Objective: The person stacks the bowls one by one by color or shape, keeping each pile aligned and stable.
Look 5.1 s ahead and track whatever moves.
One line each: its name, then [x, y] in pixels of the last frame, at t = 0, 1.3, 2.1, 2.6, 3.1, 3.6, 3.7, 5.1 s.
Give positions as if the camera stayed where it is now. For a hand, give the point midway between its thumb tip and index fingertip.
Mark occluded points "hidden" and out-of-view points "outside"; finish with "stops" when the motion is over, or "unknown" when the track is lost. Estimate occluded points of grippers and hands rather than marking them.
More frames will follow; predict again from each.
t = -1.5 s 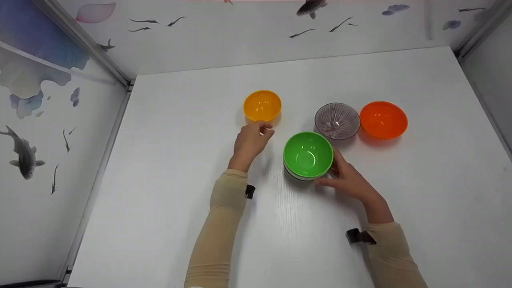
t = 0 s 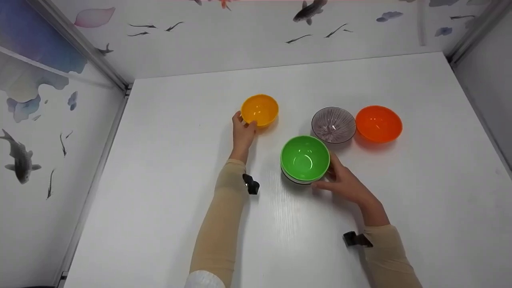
yellow plastic bowl: [260, 111] [265, 109] [286, 120] [294, 129] [297, 133] [300, 138] [301, 139] [306, 156]
left hand: [251, 117] [253, 117] [271, 123] [278, 128] [280, 131] [283, 134] [284, 135] [291, 147]

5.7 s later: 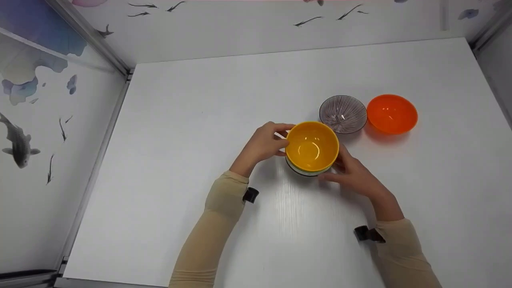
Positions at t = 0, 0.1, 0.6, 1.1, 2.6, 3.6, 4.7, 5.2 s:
left hand: [296, 136] [296, 136] [300, 152] stops
right hand: [326, 156] [326, 156] [328, 153] [328, 152] [341, 147] [356, 142] [360, 146] [363, 149]

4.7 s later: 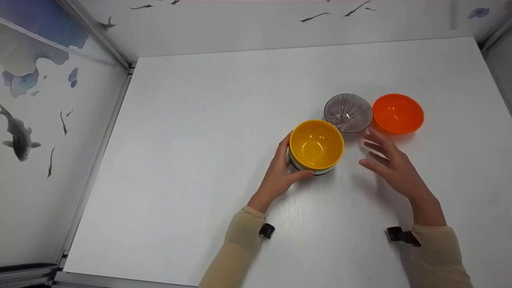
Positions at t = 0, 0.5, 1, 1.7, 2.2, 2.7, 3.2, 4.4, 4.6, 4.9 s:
right hand: [365, 146] [368, 148] [374, 145] [399, 134] [408, 130] [410, 126] [414, 124] stops

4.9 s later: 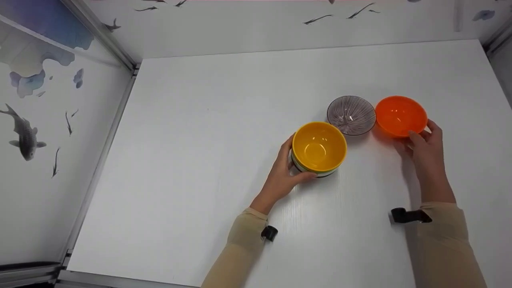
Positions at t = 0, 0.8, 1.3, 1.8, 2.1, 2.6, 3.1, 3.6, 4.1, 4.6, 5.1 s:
orange plastic bowl: [402, 117] [405, 118] [409, 118] [412, 116] [411, 116] [405, 115] [391, 116] [379, 116] [365, 115] [345, 127] [328, 139]
right hand: [416, 123] [420, 123] [425, 123] [430, 123] [429, 122] [424, 121] [414, 120] [401, 118] [388, 117] [369, 123] [353, 130]

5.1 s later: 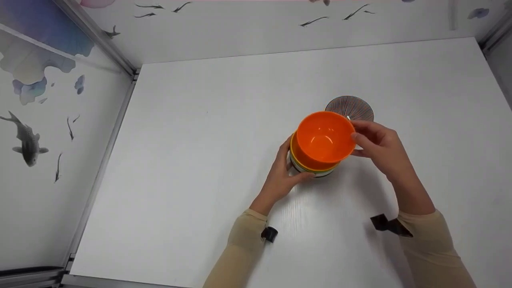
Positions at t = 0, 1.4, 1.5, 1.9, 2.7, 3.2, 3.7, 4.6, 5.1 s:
right hand: [351, 130] [344, 136] [345, 134] [355, 130] [366, 126] [375, 118] [372, 120] [367, 120] [367, 121]

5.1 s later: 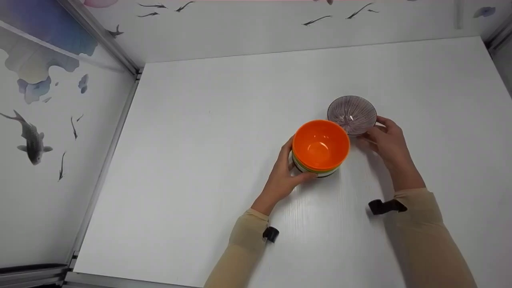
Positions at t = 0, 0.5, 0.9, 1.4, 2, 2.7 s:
purple striped bowl: [352, 115] [361, 110] [361, 103] [345, 112] [327, 133] [321, 140]
right hand: [370, 121] [380, 116] [382, 107] [371, 110] [353, 124] [346, 127]

